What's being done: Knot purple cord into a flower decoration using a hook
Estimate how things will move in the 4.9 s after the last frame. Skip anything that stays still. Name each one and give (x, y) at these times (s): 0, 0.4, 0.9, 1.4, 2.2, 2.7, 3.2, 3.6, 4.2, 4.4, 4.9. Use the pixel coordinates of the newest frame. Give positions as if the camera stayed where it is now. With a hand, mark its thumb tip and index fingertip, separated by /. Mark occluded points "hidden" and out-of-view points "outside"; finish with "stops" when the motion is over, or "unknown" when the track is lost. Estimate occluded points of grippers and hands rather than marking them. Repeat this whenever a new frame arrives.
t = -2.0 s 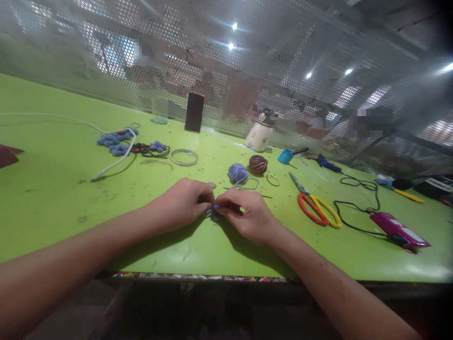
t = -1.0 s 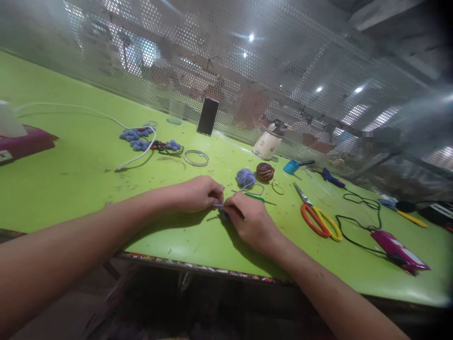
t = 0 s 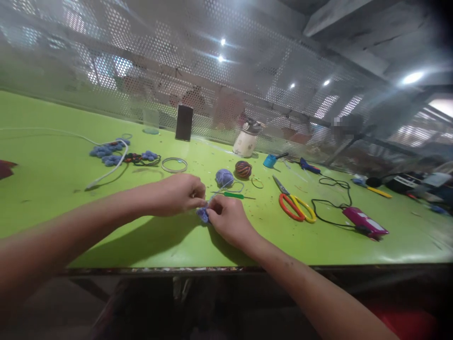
right hand: (210, 211)/(209, 215) (210, 209)/(209, 214) (216, 200)/(218, 207) (208, 192)/(209, 198) (209, 196)/(209, 203) (207, 192)/(208, 197) (211, 188)/(208, 192) (215, 207)/(212, 206) (217, 219)/(215, 224) (219, 221)/(220, 225) (218, 207)/(216, 208)

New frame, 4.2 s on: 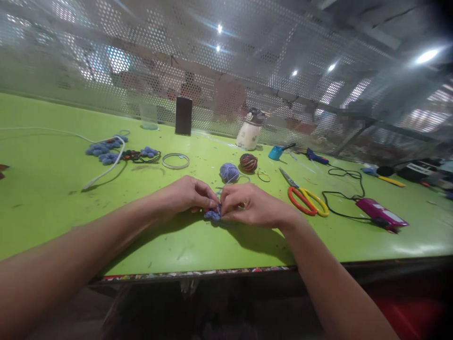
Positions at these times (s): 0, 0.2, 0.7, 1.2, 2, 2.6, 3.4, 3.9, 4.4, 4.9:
purple cord flower: (214, 213) (215, 214) (217, 213) (218, 214) (221, 208) (220, 198) (219, 198) (217, 198) (217, 202) (212, 208)
left hand: (220, 207)/(218, 207) (220, 210)/(217, 207) (216, 210)/(217, 206) (211, 201)/(213, 210) (217, 198)/(215, 203) (213, 193)/(213, 200) (210, 194)/(210, 199) (205, 196)/(206, 201) (220, 192)/(207, 201) (223, 192)/(211, 206)
right hand: (224, 217)/(222, 222) (226, 219)/(227, 223) (224, 204)/(222, 205) (227, 211)/(228, 220) (221, 201)/(217, 202) (225, 190)/(222, 192) (235, 192)/(232, 197) (240, 199)/(237, 204) (235, 200)/(227, 204) (232, 194)/(225, 198)

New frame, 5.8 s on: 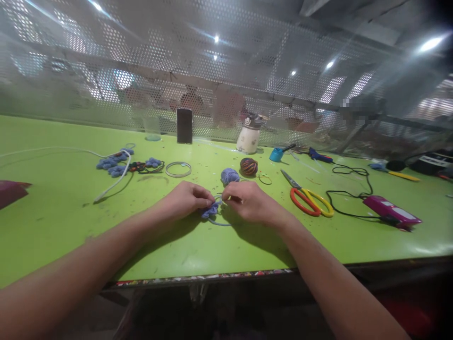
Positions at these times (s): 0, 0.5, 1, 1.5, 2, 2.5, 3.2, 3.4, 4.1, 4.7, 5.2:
right hand: (230, 201)/(224, 205) (218, 195)/(213, 198) (221, 204)/(221, 210) (230, 202)/(229, 205) (219, 202)/(210, 200) (223, 200)/(221, 204) (220, 203)/(217, 205) (220, 203)/(219, 207) (220, 209)/(219, 213) (219, 204)/(215, 205) (220, 201)/(212, 197)

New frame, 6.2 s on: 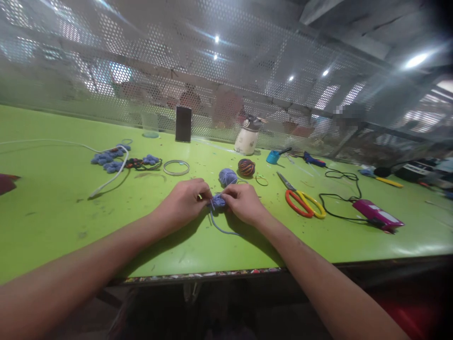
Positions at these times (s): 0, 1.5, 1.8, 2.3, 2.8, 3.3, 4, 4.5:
purple cord flower: (218, 201) (211, 196) (217, 189) (219, 189) (215, 193) stops
left hand: (207, 199)/(210, 203) (210, 192)/(206, 193) (211, 191)/(212, 187) (217, 192)/(219, 187) (217, 200)/(216, 194) (214, 203)/(216, 197) stops
right hand: (222, 196)/(220, 202) (218, 201)/(209, 186) (212, 198)/(214, 197) (220, 196)/(221, 199) (219, 193)/(224, 201) (218, 193)/(225, 201) (217, 194)/(221, 204) (214, 198)/(223, 209)

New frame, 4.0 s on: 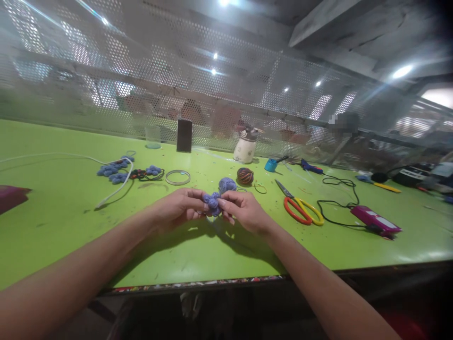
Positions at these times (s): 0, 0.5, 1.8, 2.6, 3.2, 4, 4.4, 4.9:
left hand: (212, 211)/(215, 205) (214, 213)/(214, 207) (211, 207)/(214, 194) (215, 201)/(214, 201) (215, 197)/(208, 199) (210, 185)/(211, 194) (213, 206)/(215, 191) (214, 204)/(216, 191)
right hand: (216, 203)/(220, 212) (214, 206)/(223, 217) (223, 194)/(222, 189) (214, 203)/(218, 201) (215, 198)/(218, 203) (215, 202)/(221, 200) (219, 201)/(224, 197) (226, 195)/(221, 189)

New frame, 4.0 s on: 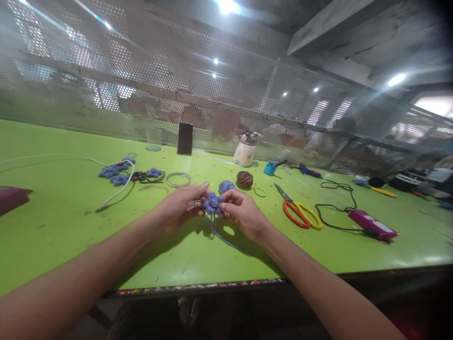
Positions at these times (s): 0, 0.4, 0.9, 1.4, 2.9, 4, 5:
purple cord flower: (212, 203) (216, 201) (216, 200) (217, 203) (220, 209) (219, 213) (218, 216)
left hand: (212, 188)/(212, 197) (214, 208)/(217, 194) (215, 207)/(218, 194) (219, 213)/(217, 203) (220, 208)/(215, 212) (218, 198)/(217, 206) (221, 208)/(211, 213)
right hand: (217, 205)/(222, 203) (220, 204)/(225, 200) (227, 198)/(222, 192) (220, 200)/(222, 204) (217, 204)/(220, 210) (218, 207)/(224, 213) (221, 214)/(218, 210)

